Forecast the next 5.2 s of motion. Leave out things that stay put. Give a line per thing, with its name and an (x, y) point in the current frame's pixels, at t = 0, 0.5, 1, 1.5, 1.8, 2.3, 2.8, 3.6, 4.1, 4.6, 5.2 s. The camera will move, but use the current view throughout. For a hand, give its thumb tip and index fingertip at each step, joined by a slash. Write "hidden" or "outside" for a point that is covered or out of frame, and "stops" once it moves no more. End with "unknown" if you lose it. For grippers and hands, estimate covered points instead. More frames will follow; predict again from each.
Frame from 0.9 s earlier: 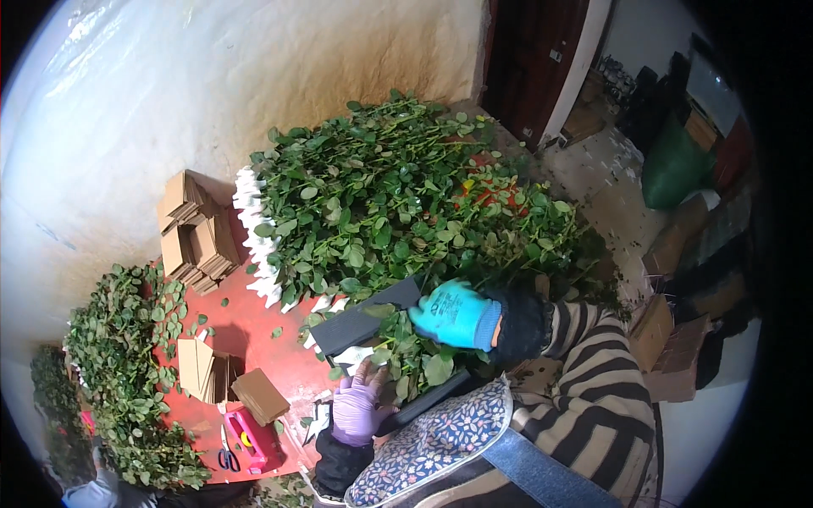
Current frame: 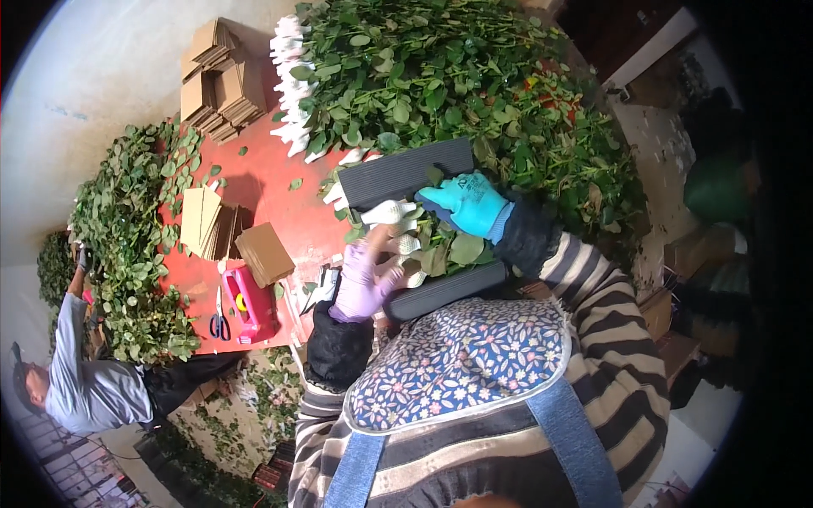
bunch of pale pink roses: (434, 239) (427, 247) (424, 239) (427, 241) (420, 240) (427, 241) (426, 234) (432, 227) (430, 231) (419, 236) (416, 233)
white mesh bud sleeve: (385, 212) (361, 223) (342, 277) hidden hidden hidden hidden hidden hidden hidden hidden
white mesh bud sleeve: (401, 227) (401, 227) (401, 227) (392, 225) (318, 261) hidden hidden hidden hidden hidden hidden
left hand: (401, 268)/(387, 223) (344, 234)/(345, 224) (331, 261)/(333, 247) (376, 233)/(378, 235) (306, 259)/(304, 265) (382, 253)/(382, 268) (336, 370)/(331, 370) (402, 262)/(392, 260) (363, 290)/(360, 294) (390, 290)/(388, 286) (380, 276)/(379, 281)
right hand: (437, 206)/(422, 195) (422, 214)/(414, 205) (432, 219)/(428, 210) (436, 220)/(435, 215) (431, 226)/(429, 212) (440, 238)/(437, 231) (438, 228)/(440, 222) (442, 254)/(440, 245) (448, 253)/(442, 242) (434, 269)/(435, 264) (432, 272)/(434, 264)

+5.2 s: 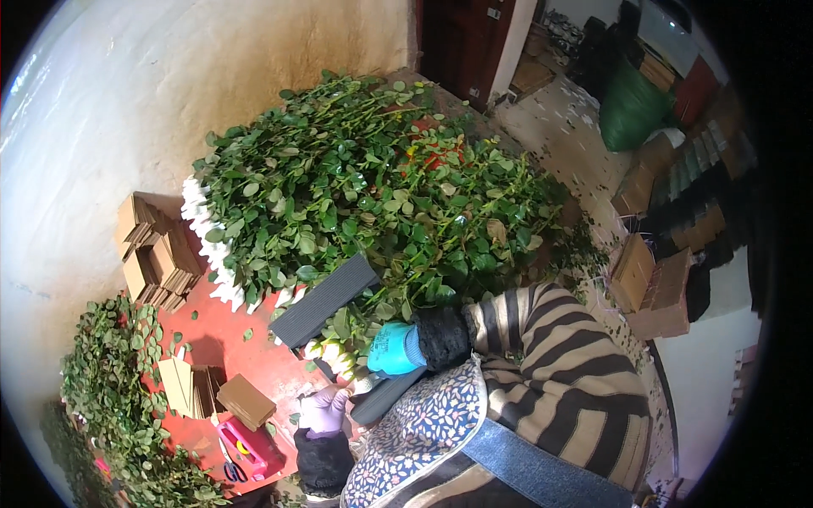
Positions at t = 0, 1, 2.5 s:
left hand: (345, 392)/(347, 395) (355, 473)/(348, 470) (371, 374)/(366, 353)
right hand: (385, 371)/(385, 364) (396, 361)/(401, 356) (367, 339)/(361, 331)

